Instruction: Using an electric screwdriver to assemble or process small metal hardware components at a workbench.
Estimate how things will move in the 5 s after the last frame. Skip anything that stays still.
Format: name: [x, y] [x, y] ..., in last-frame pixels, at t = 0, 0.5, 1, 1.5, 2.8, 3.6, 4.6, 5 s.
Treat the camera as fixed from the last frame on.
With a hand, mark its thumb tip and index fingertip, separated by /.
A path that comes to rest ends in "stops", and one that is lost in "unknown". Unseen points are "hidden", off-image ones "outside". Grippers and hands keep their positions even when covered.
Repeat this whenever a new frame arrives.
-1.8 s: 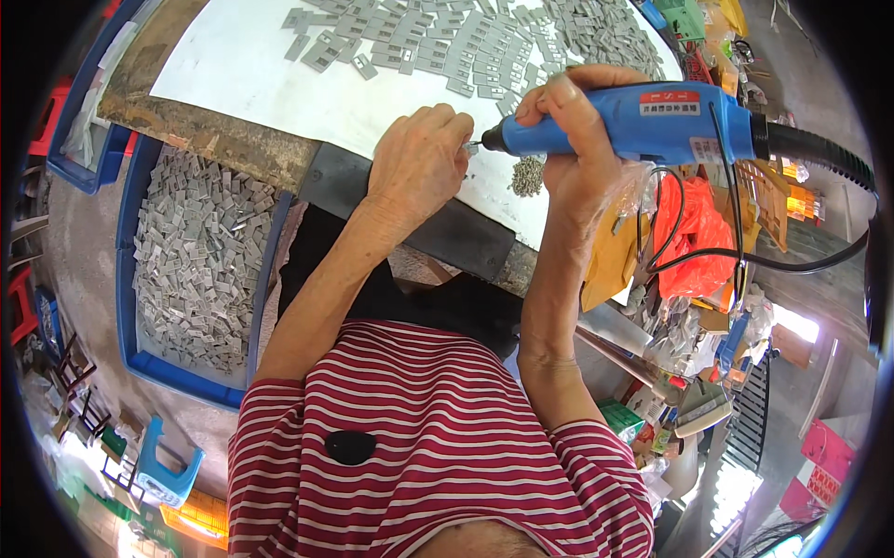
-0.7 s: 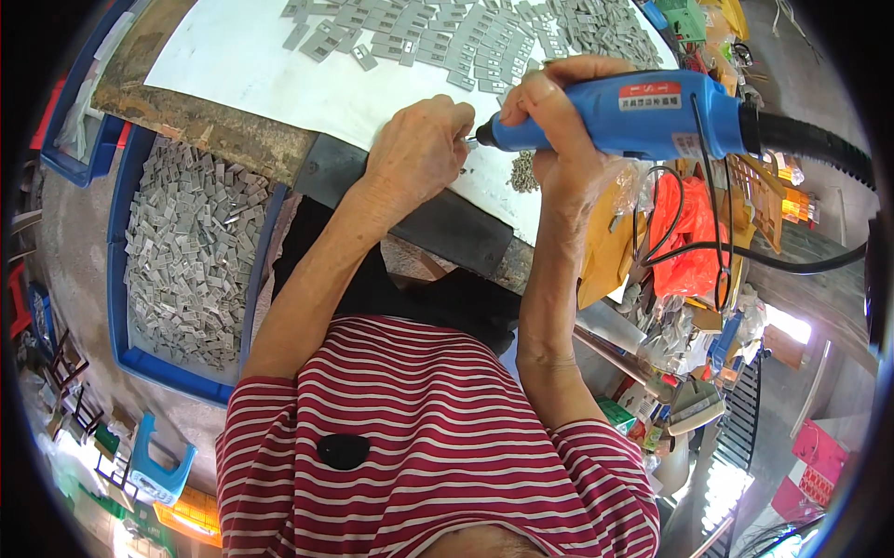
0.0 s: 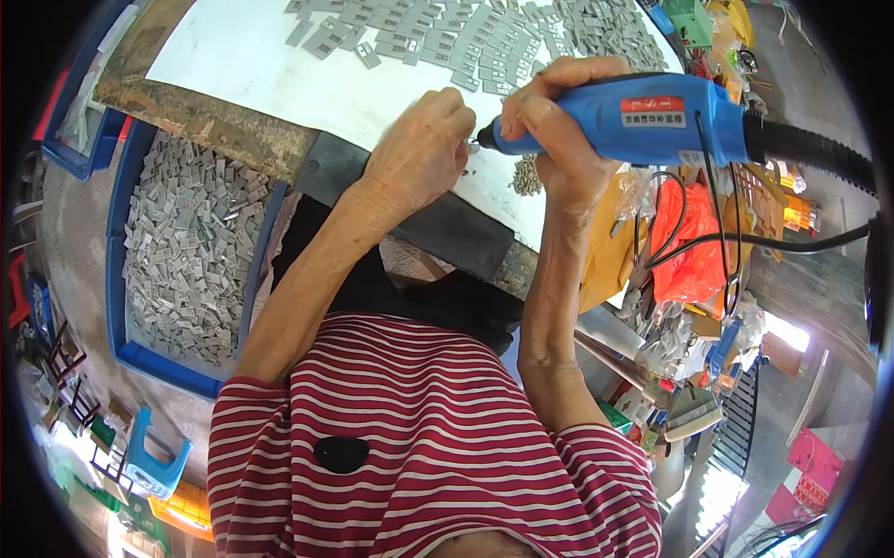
blue electric screwdriver: [626, 120] [626, 168] [690, 215] [666, 246] [670, 253] [671, 252] [661, 252] [663, 258]
small gray metal plate: [471, 146] [467, 148] [463, 147] [450, 129] hidden hidden hidden hidden
left hand: [461, 147]/[464, 137] [463, 149]/[461, 138] [460, 149]/[463, 136] [445, 142]/[458, 121] [488, 190]/[493, 163] [494, 183]/[489, 173] stops
right hand: [515, 105]/[548, 77] [520, 141]/[557, 108] [635, 176]/[663, 141] [627, 210]/[650, 187] [669, 234]/[684, 202] [662, 222]/[679, 199] [657, 226]/[672, 204] [661, 235]/[675, 211]

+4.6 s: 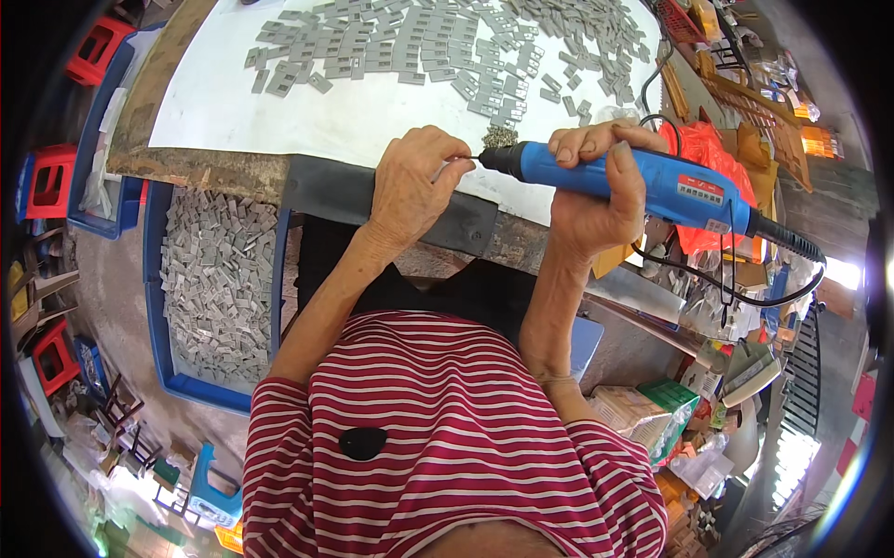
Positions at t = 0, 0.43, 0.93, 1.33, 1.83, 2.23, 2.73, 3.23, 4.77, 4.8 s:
blue electric screwdriver: [636, 177] [641, 184] [642, 185] [628, 180] [625, 179] [626, 185] [638, 184] [612, 133] [530, 51] [530, 51]
small gray metal plate: [320, 82] [320, 82] [320, 82] [320, 82] [323, 84] [342, 111] [370, 118] [426, 126] [433, 130] [433, 130]
left hand: [466, 166]/[464, 155] [465, 168]/[463, 153] [425, 152]/[428, 139] [303, 113]/[305, 98] [324, 91]/[320, 73] [346, 118]/[342, 97] [375, 125]/[370, 109] [426, 133]/[427, 117] [423, 134]/[424, 125] [423, 134]/[424, 124]
right hand: [618, 149]/[632, 123] [627, 158]/[639, 130] [624, 156]/[640, 129] [605, 152]/[627, 124] [603, 156]/[622, 126] [608, 165]/[619, 133] [606, 153]/[630, 124] [568, 96]/[591, 74] [449, 39]/[474, 25] [449, 39]/[474, 25]

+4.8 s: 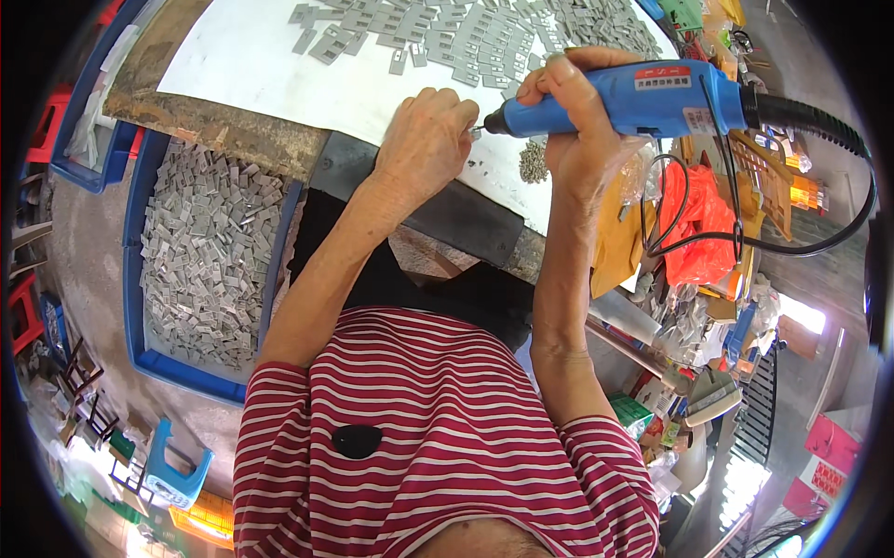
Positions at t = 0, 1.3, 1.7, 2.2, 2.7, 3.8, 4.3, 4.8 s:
blue electric screwdriver: [622, 100] [614, 98] [607, 93] [598, 97] [612, 117] [662, 169] [651, 185] [641, 183]
right hand: [554, 64]/[573, 56] [534, 65]/[561, 58] [516, 70]/[538, 61] [493, 81]/[516, 74] [514, 111]/[545, 77] [598, 149]/[621, 104] [592, 155]/[620, 127] [587, 156]/[605, 125]

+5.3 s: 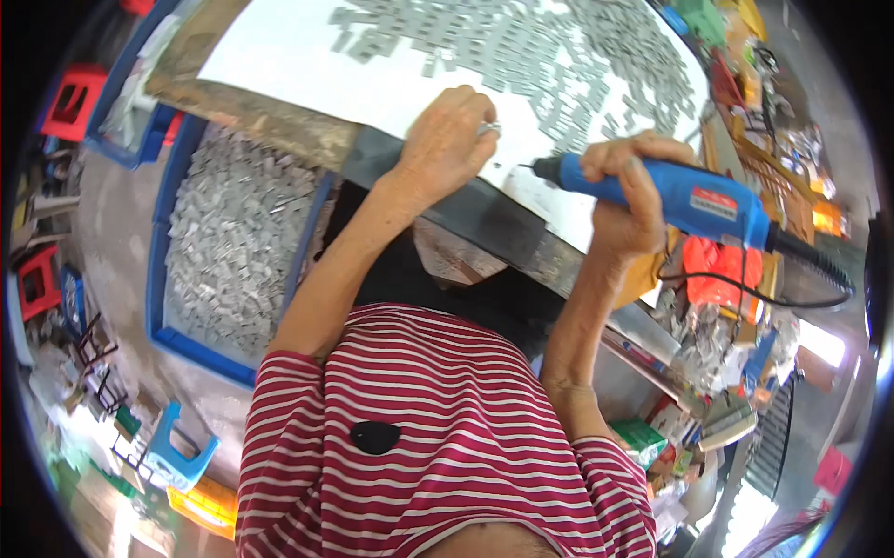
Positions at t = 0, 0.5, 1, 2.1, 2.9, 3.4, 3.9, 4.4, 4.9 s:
blue electric screwdriver: [664, 193] [664, 181] [674, 187] [687, 208] stops
left hand: [490, 133]/[485, 119] [252, 199]/[243, 193] [310, 171]/[312, 156] [516, 171]/[511, 161] [516, 173]/[515, 163] [516, 175]/[519, 155] [515, 173]/[513, 160] stops
right hand: [632, 169]/[650, 140] [641, 150]/[651, 127] [659, 155]/[666, 136] [684, 181]/[693, 157] unknown

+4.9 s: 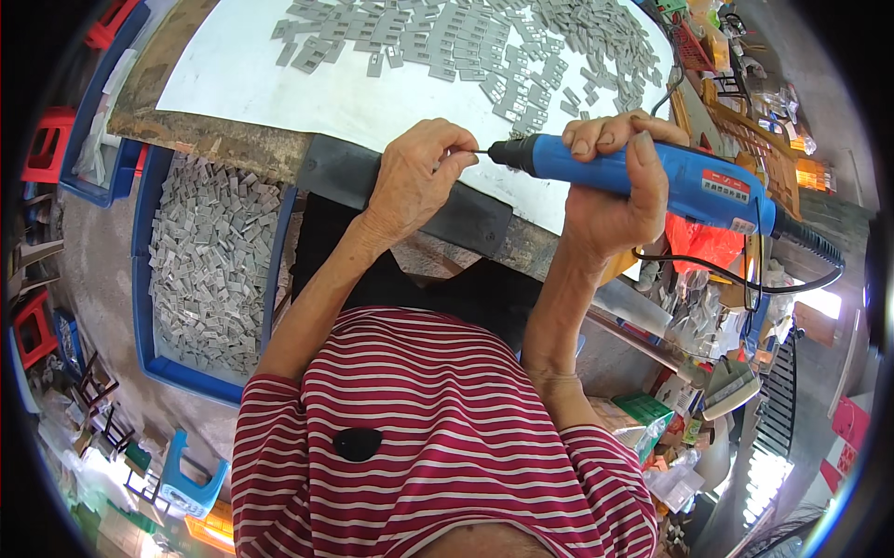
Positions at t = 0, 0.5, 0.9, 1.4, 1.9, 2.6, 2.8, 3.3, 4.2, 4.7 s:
blue electric screwdriver: [651, 173] [653, 174] [665, 186] [668, 188] [663, 188] [660, 156] [645, 120] [599, 68] [579, 62] [576, 65]
small gray metal plate: [441, 74] [441, 74] [441, 74] [447, 73] [448, 88] [452, 119] [451, 120] [453, 123] [454, 125] hidden
left hand: [470, 161]/[468, 150] [475, 163]/[472, 145] [461, 156]/[461, 138] [435, 85]/[446, 72] [438, 99]/[450, 84] [444, 127]/[448, 114] stops
right hand: [640, 143]/[651, 113] [642, 143]/[653, 116] [653, 157]/[667, 131] [655, 166]/[661, 134] [643, 157]/[657, 136] [633, 119]/[643, 100] [602, 76]/[617, 62] [536, 34]/[556, 32] [507, 35]/[529, 29] [499, 41]/[523, 31]

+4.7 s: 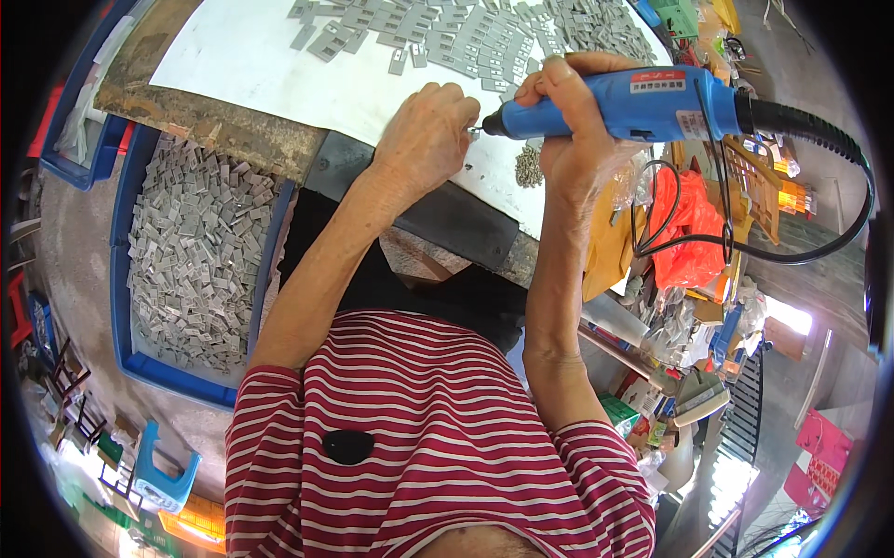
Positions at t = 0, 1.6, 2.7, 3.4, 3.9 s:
blue electric screwdriver: [619, 106] [668, 175] [668, 177] [675, 186] hidden
right hand: [549, 67]/[572, 60] [633, 125]/[651, 111] [647, 135]/[662, 118] [671, 149]/[669, 136] unknown

